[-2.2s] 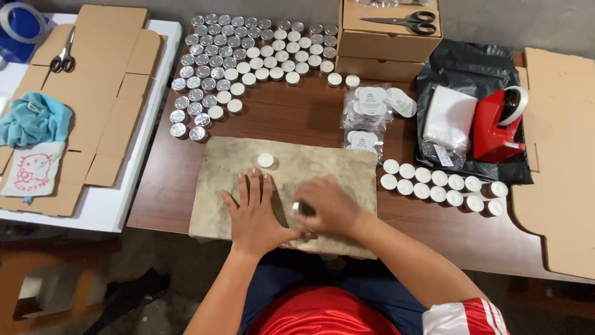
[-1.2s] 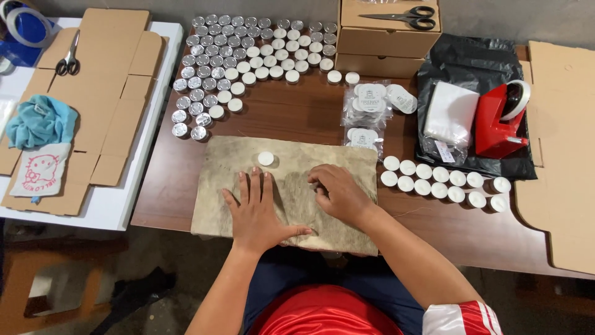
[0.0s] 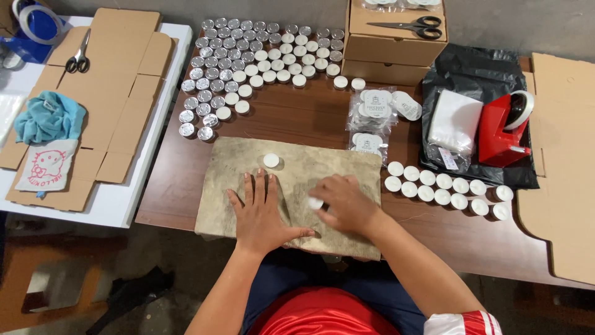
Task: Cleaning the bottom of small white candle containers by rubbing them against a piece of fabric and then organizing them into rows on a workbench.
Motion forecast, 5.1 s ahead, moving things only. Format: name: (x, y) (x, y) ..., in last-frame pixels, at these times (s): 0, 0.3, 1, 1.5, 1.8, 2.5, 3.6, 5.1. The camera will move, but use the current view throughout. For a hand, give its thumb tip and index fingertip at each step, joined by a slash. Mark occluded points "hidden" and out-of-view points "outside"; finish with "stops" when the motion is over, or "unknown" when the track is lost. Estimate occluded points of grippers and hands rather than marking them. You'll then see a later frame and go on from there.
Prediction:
white tealight candle: (315, 202) (320, 188) (311, 198) (309, 212) (313, 186) (313, 195) (318, 191) (311, 190)
right hand: (314, 211)/(309, 197) (325, 203)/(312, 172) (309, 209)/(303, 192) (310, 220)/(306, 204) (316, 196)/(313, 179) (317, 206)/(303, 184) (309, 201)/(312, 184) (308, 199)/(309, 184)

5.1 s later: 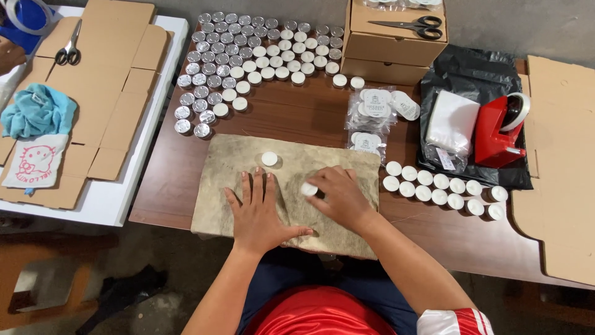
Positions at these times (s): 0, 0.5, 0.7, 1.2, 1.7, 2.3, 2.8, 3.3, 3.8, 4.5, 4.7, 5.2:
white tealight candle: (309, 189) (308, 200) (319, 180) (312, 202) (311, 204) (315, 192) (319, 189) (311, 201) (314, 202) (314, 195) (315, 196) (345, 210)
right hand: (306, 199)/(307, 183) (307, 211)/(303, 193) (318, 188)/(317, 172) (314, 212)/(310, 197) (312, 216)/(309, 201) (314, 192)/(311, 183) (315, 199)/(312, 183) (308, 212)/(305, 196) (320, 212)/(305, 200) (309, 204)/(307, 190) (308, 213)/(306, 177) (344, 222)/(338, 199)

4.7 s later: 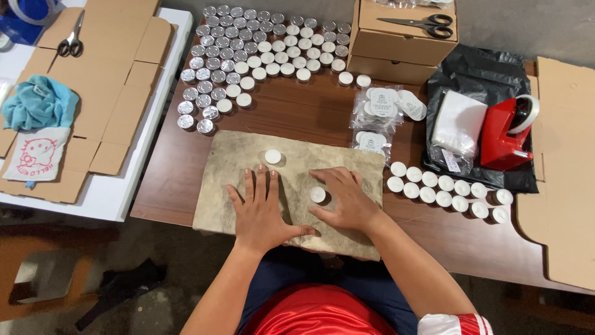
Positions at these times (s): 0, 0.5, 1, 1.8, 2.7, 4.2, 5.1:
white tealight candle: (318, 195) (349, 209) (498, 232) stops
white tealight candle: (273, 156) (273, 156) (273, 156) (276, 158) (305, 202) (318, 186) (316, 201)
right hand: (311, 212)/(309, 175) (347, 222)/(342, 199) (486, 233)/(507, 226) (277, 168)/(276, 140) (307, 212)/(305, 196) (310, 195)/(315, 178) (313, 210)/(306, 195)

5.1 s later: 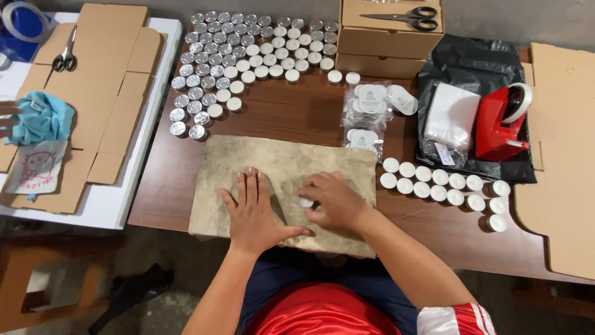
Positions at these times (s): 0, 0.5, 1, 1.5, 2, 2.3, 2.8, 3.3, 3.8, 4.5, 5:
white tealight candle: (306, 202) (309, 198) (308, 184) (318, 202) (502, 251) (501, 243) (503, 249) stops
stained beige cloth: (284, 195) (284, 195) (284, 195) (284, 195) (284, 195) (284, 195) (289, 195) (280, 196) (278, 215) (269, 192) (244, 200)
left hand: (312, 233)/(263, 174) (311, 232)/(262, 174) (312, 232)/(262, 174) (312, 231)/(264, 174) (305, 232)/(258, 174) (288, 222)/(244, 169) (207, 207)/(202, 209) (179, 204)/(173, 183) (152, 215)/(150, 214) (205, 174)/(197, 164) (204, 179)/(195, 167)
right hand: (305, 211)/(298, 196) (306, 210)/(307, 193) (299, 197)/(304, 175) (314, 213)/(315, 196) (487, 247)/(508, 247) (479, 233)/(511, 239) (359, 223)/(365, 220) (377, 223)/(377, 211) (405, 226)/(404, 221) (335, 147)/(338, 130) (286, 219)/(275, 197)

